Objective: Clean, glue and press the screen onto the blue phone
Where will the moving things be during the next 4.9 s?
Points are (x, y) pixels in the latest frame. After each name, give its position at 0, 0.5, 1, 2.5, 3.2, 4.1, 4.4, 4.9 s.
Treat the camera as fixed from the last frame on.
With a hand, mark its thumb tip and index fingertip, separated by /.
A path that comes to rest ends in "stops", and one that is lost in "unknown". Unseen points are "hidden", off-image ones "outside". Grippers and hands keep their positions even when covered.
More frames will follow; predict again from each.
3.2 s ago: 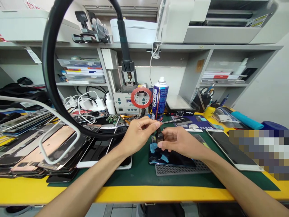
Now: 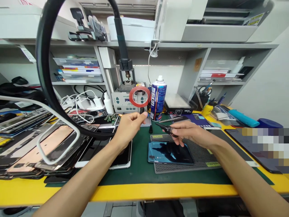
small black dropper bottle: (168, 130) (171, 139) (170, 140) (173, 134) (173, 134) (173, 134) (177, 125) (172, 121)
left hand: (148, 113)/(142, 126) (152, 119)/(146, 127) (154, 164)/(155, 141) (153, 161)/(150, 145) (154, 161)/(150, 146) (155, 162)/(150, 147) (156, 161)/(152, 145) (154, 128)/(150, 123)
right hand: (169, 131)/(174, 140) (174, 140)/(167, 137) (174, 142)/(166, 139) (173, 136)/(165, 136) (172, 137)/(164, 137) (170, 136)/(164, 137) (177, 125)/(173, 125) (173, 124)/(173, 119)

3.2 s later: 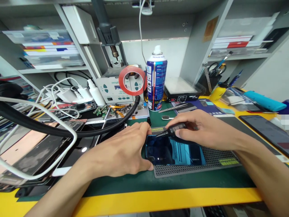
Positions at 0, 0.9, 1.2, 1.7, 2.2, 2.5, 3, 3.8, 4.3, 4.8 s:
small black dropper bottle: (177, 128) (178, 128) (182, 116) (172, 111) (165, 118) (161, 122) (160, 125) (161, 122) (164, 121) (163, 118)
black conical bottle cap: (149, 121) (149, 121) (149, 121) (149, 121) (153, 103) (156, 114) (157, 117) stops
left hand: (153, 164)/(146, 145) (153, 165)/(146, 146) (155, 165)/(150, 143) (151, 121)/(147, 115) (147, 99)/(145, 104) (159, 111)/(154, 117) (157, 108)/(145, 120) (156, 109)/(151, 116) (151, 110)/(147, 123) (155, 110)/(143, 129)
right hand: (176, 132)/(165, 132) (174, 131)/(166, 132) (184, 116)/(177, 117) (177, 115)/(176, 108) (170, 128)/(167, 118) (166, 133)/(164, 123) (165, 133)/(160, 125) (169, 129)/(162, 122) (171, 123)/(165, 124) (173, 113)/(170, 124)

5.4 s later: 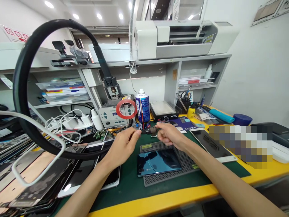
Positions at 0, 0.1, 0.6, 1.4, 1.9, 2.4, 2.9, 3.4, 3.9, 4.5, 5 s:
small black dropper bottle: (153, 130) (146, 128) (143, 137) (144, 132) stops
black conical bottle cap: (145, 131) (139, 129) (142, 131) (144, 126) stops
small white cleaning wipe: (176, 129) (176, 128) (175, 128) (161, 151) (139, 155) (167, 151) (166, 159) hidden hidden (146, 165) (171, 159)
left hand: (141, 131)/(138, 140) (138, 129)/(135, 137) (145, 128)/(141, 132) (141, 183)/(140, 155) (141, 182)/(138, 159) (140, 186)/(137, 159) (140, 184)/(137, 160) (141, 184)/(137, 160) (139, 175)/(138, 156) (140, 179)/(142, 156) (142, 181)/(141, 153)
right hand: (156, 123)/(155, 130) (160, 120)/(158, 125) (173, 118)/(174, 121) (161, 150)/(162, 152) (140, 153)/(144, 160) (171, 154)/(167, 155) (167, 182)/(161, 161) (149, 171)/(152, 152) (135, 172)/(135, 155) (132, 191)/(134, 165) (171, 179)/(168, 157)

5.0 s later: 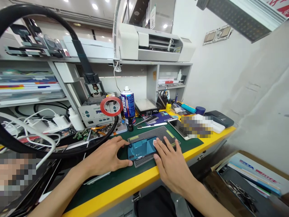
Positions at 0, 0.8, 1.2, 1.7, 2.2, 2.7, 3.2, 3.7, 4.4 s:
small white cleaning wipe: (155, 142) (145, 152) (154, 153) (153, 148) (139, 148) hidden hidden hidden hidden
right hand: (155, 156)/(152, 142) (143, 173)/(142, 153) (153, 169)/(150, 151) (147, 161)/(149, 146) (135, 164)/(134, 147) (156, 158)/(156, 142) (148, 144)/(151, 132) (151, 157)/(151, 141) (138, 149)/(143, 134)

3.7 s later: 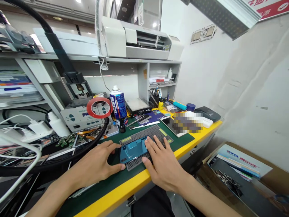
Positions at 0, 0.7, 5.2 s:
right hand: (144, 159)/(144, 141) (129, 152)/(135, 136) (135, 166)/(133, 148)

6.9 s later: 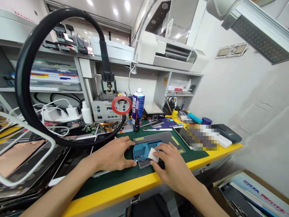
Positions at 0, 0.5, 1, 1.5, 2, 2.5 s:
small white cleaning wipe: (153, 154) (154, 148) (151, 152) (150, 152) (148, 157) (150, 153)
right hand: (153, 160)/(153, 157) (159, 143)/(156, 149) (158, 153)/(149, 145) (152, 149)/(150, 150) (153, 164)/(149, 156) (149, 167)/(149, 149)

